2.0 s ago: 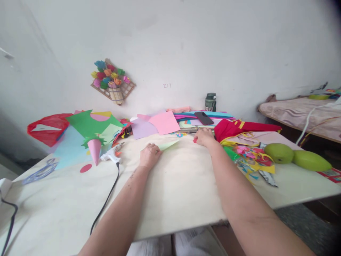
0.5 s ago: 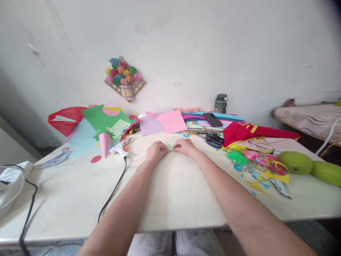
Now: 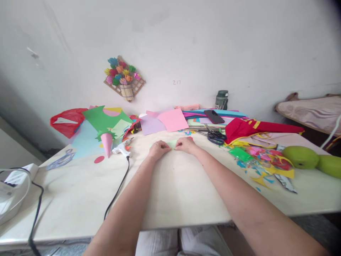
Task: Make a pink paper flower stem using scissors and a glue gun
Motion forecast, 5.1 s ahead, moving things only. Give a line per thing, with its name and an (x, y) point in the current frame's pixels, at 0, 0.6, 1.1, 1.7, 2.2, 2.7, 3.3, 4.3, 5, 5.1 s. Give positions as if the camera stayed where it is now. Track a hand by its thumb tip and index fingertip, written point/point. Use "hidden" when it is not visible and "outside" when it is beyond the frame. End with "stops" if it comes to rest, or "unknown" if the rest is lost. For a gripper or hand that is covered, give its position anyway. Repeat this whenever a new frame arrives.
left hand: (170, 149)/(168, 149) (170, 149)/(167, 149) (170, 149)/(167, 147) (172, 148)/(168, 147) (172, 148)/(168, 147) (175, 147)/(168, 147) (176, 148)/(168, 146) (178, 147)/(168, 139) stops
right hand: (176, 149)/(176, 148) (175, 147)/(178, 148) (175, 147)/(179, 149) (179, 148)/(180, 148) (181, 148)/(181, 147) (180, 147)/(182, 148) (185, 147)/(186, 147) (187, 145)/(189, 147) (185, 146)/(185, 146) (185, 146)/(186, 146)

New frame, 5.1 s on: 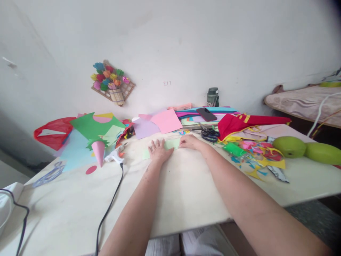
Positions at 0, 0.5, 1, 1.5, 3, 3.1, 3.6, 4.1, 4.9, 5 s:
left hand: (173, 149)/(163, 140) (175, 148)/(166, 139) (175, 148)/(165, 139) (176, 148)/(164, 139) (156, 152)/(159, 144) (157, 154)/(159, 147) (160, 154)/(161, 153) stops
right hand: (180, 147)/(181, 147) (180, 145)/(183, 147) (182, 147)/(182, 146) (182, 147)/(183, 147) (175, 147)/(172, 145) (175, 148)/(172, 147) (168, 151)/(169, 149) stops

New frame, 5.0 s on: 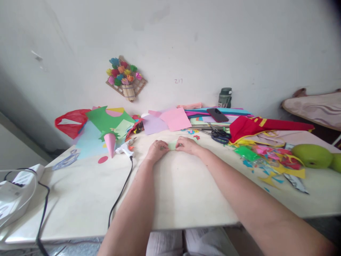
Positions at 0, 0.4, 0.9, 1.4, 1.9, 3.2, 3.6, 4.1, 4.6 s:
left hand: (168, 150)/(169, 150) (168, 149)/(167, 149) (167, 149)/(166, 151) (167, 148)/(166, 141) (171, 149)/(164, 139) (162, 150)/(161, 150) (162, 151)/(161, 150) (161, 152)/(160, 152) (161, 152)/(159, 153)
right hand: (177, 149)/(177, 148) (176, 148)/(177, 148) (175, 147)/(178, 148) (175, 148)/(177, 146) (175, 148)/(177, 147) (172, 149)/(173, 149) (168, 150)/(168, 150) stops

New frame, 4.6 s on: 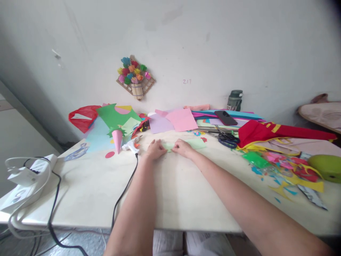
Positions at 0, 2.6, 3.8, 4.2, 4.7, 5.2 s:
left hand: (166, 151)/(164, 152) (163, 152)/(163, 152) (168, 153)/(166, 146) (167, 151)/(166, 138) (173, 152)/(169, 146) (162, 136)/(160, 139)
right hand: (172, 149)/(175, 151) (173, 150)/(172, 149) (179, 141)/(180, 142) (184, 139)/(185, 140) (186, 146)/(183, 138) (189, 140)/(189, 141)

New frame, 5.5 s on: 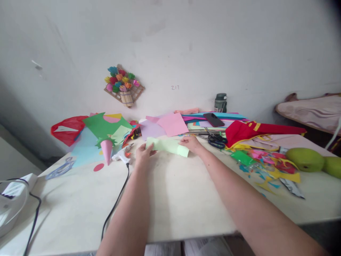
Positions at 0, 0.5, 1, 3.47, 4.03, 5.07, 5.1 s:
light green paper strip: (167, 146) (167, 146) (170, 149) (223, 122) stops
pink paper sheet: (173, 124) (173, 124) (173, 124) (168, 123) (169, 134) (162, 136) (162, 136)
left hand: (153, 143)/(153, 144) (151, 142)/(151, 143) (157, 143)/(158, 143) (169, 140)/(165, 136) (162, 148)/(163, 147) (160, 146)/(160, 144) (160, 146)/(160, 144)
right hand: (179, 143)/(180, 145) (179, 146)/(182, 147) (177, 149)/(184, 151) (177, 126)/(176, 127) (182, 132)/(182, 135) (191, 147)/(190, 144) (190, 147)/(189, 143)

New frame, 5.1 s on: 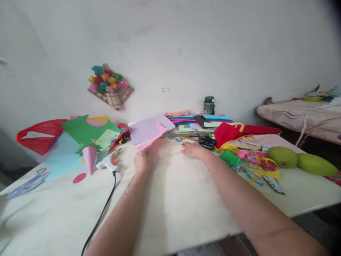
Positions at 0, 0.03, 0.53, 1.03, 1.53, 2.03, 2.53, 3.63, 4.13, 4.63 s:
right hand: (182, 150)/(181, 147) (181, 150)/(181, 146) (179, 144)/(179, 142) (175, 148)/(176, 148) (167, 153)/(170, 146) (190, 139)/(189, 140) (193, 151)/(192, 150) (189, 149)/(189, 148) (184, 134)/(185, 138) (178, 150)/(180, 147)

